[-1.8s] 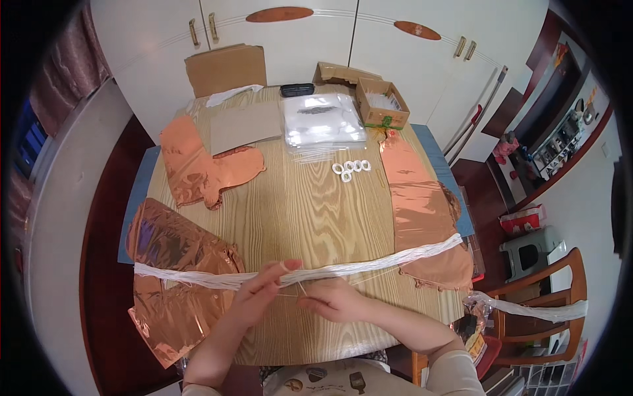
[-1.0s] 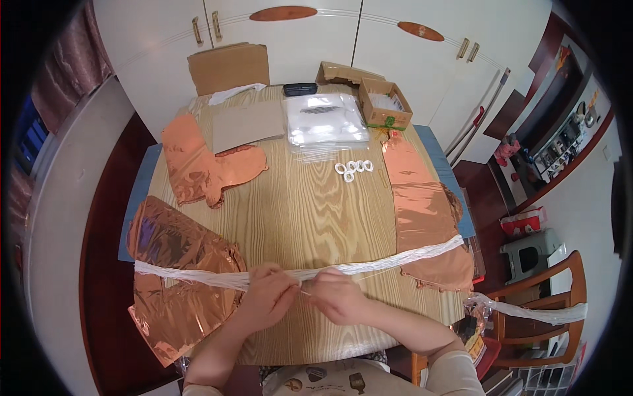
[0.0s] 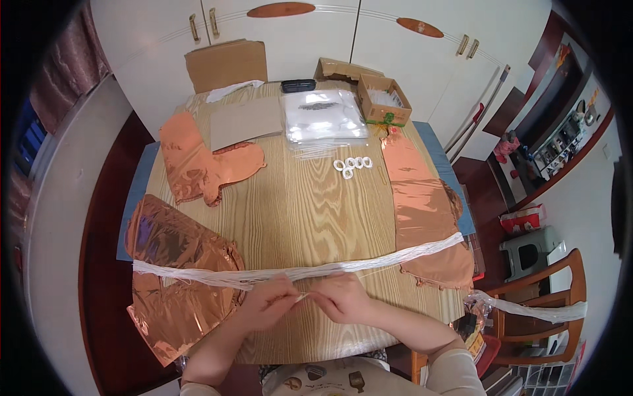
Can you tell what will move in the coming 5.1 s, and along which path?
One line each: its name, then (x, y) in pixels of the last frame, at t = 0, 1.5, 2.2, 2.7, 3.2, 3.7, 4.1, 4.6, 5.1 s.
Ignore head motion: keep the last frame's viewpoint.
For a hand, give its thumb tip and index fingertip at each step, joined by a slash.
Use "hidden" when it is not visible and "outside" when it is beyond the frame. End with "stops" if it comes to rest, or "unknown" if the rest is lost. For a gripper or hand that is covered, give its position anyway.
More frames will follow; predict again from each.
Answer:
white ribbon coil: (302, 295) (298, 280) (296, 276) (301, 283) (301, 280) (304, 275) (305, 289) (304, 298) (306, 298)
left hand: (291, 296)/(298, 296) (293, 288)/(302, 284) (292, 287)/(303, 283) (296, 292)/(307, 282) (295, 296)/(307, 278) (298, 290)/(308, 272) (307, 298)/(310, 293) (303, 305)/(287, 290) (306, 301)/(291, 290)
right hand: (313, 296)/(315, 294) (310, 301)/(306, 301) (311, 298)/(307, 293) (314, 287)/(312, 282) (311, 280)/(305, 273) (307, 286)/(314, 281) (311, 289)/(311, 278) (315, 299)/(305, 290) (315, 298)/(313, 297)

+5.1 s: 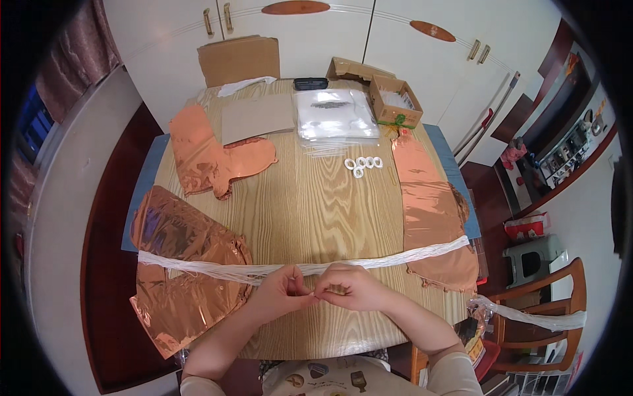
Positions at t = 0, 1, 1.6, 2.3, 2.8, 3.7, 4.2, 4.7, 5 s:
white ribbon coil: (315, 294) hidden (366, 170) stops
white ribbon coil: hidden hidden hidden hidden (322, 261) (308, 279) (307, 277) (301, 280) (301, 287)
left hand: (314, 297)/(299, 286) (300, 277)/(296, 271) (298, 272)/(293, 270) (303, 280)/(307, 268) (307, 285)/(312, 272) (288, 285)/(297, 284) (289, 275)/(290, 271) (287, 288)/(292, 286) (297, 293)/(304, 286)
right hand: (323, 295)/(321, 293) (375, 182)/(375, 180) (365, 172)/(371, 173) (339, 262)/(339, 259) (343, 258)/(345, 254) (323, 294)/(330, 293) (326, 280)/(325, 280) (319, 291)/(320, 287) (321, 287)/(319, 283)

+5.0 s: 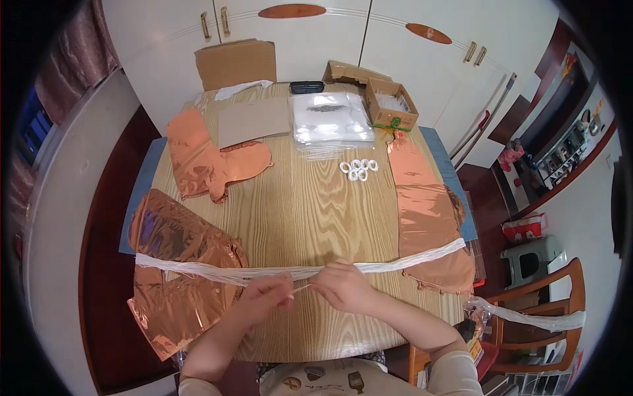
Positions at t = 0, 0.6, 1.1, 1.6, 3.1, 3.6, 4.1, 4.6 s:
white ribbon coil: (296, 290) (301, 291) (292, 268) (300, 301) (305, 299) (301, 279) (307, 293) (306, 273)
left hand: (292, 296)/(299, 289) (293, 296)/(298, 287) (289, 287)/(297, 282) (296, 305)/(306, 297) (297, 301)/(307, 296) (295, 291)/(307, 281) (305, 301)/(315, 295) (302, 287)/(312, 272)
right hand: (316, 290)/(315, 286) (317, 291)/(314, 288) (314, 300)/(314, 299) (316, 291)/(316, 290) (316, 292)/(313, 289) (312, 293)/(310, 289) (314, 285)/(313, 282) (312, 286)/(317, 281)

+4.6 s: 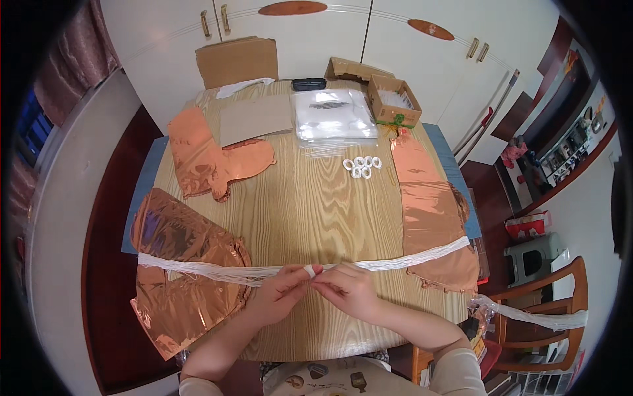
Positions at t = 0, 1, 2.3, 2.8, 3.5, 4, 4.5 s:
white ribbon coil: (310, 271) (306, 280) (379, 181) (377, 170) stops
left hand: (306, 286)/(316, 271) (303, 287)/(313, 283) (282, 274)/(284, 263) (283, 277)/(283, 265) (302, 281)/(299, 276) (300, 282)/(304, 277) (304, 276)/(303, 272)
right hand: (316, 285)/(321, 280) (324, 276)/(314, 267) (381, 177)/(385, 177) (383, 166)/(383, 166) (327, 276)/(327, 271) stops

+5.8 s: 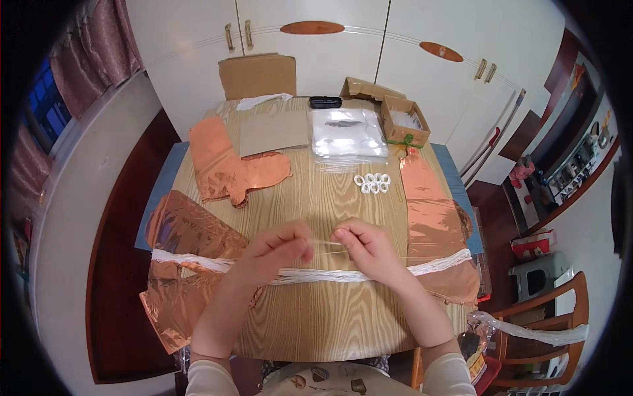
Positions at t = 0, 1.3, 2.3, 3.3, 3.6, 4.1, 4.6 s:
white ribbon coil: (318, 242) (311, 257) (320, 219) (324, 228) (326, 243) (326, 230) (331, 240)
left hand: (306, 246)/(316, 244) (304, 254)/(316, 254) (312, 236)/(324, 237) (317, 241)/(328, 235) (317, 249)/(330, 246) (320, 243)/(333, 237) (320, 248)/(334, 243)
right hand: (339, 235)/(333, 238) (335, 252)/(332, 252) (330, 265)/(327, 263) (331, 256)/(331, 250) (337, 249)/(333, 247) (333, 260)/(330, 256) (340, 256)/(336, 252)

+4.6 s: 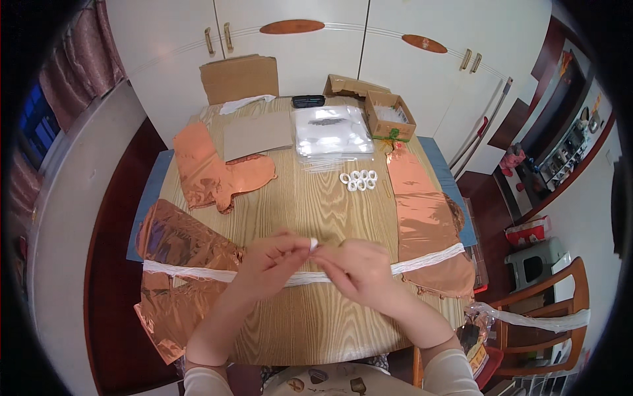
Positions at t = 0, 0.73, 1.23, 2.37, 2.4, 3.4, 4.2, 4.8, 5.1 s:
white ribbon coil: (314, 244) (315, 234) (315, 241) (304, 230) (306, 231) (386, 189) (380, 184) stops
left hand: (303, 252)/(317, 246) (309, 250)/(320, 229) (313, 253)/(320, 241) (301, 239)/(312, 234) (301, 240)/(311, 235) (306, 235)/(313, 229) (299, 234)/(306, 228) (294, 232)/(301, 224) (291, 230)/(295, 224)
right hand: (324, 260)/(319, 256) (328, 252)/(327, 245) (329, 253)/(326, 246) (325, 247)/(319, 244) (330, 244)/(322, 239) (388, 185)/(387, 183) (385, 176)/(383, 173) (390, 192)/(395, 189) (393, 153)/(398, 156)

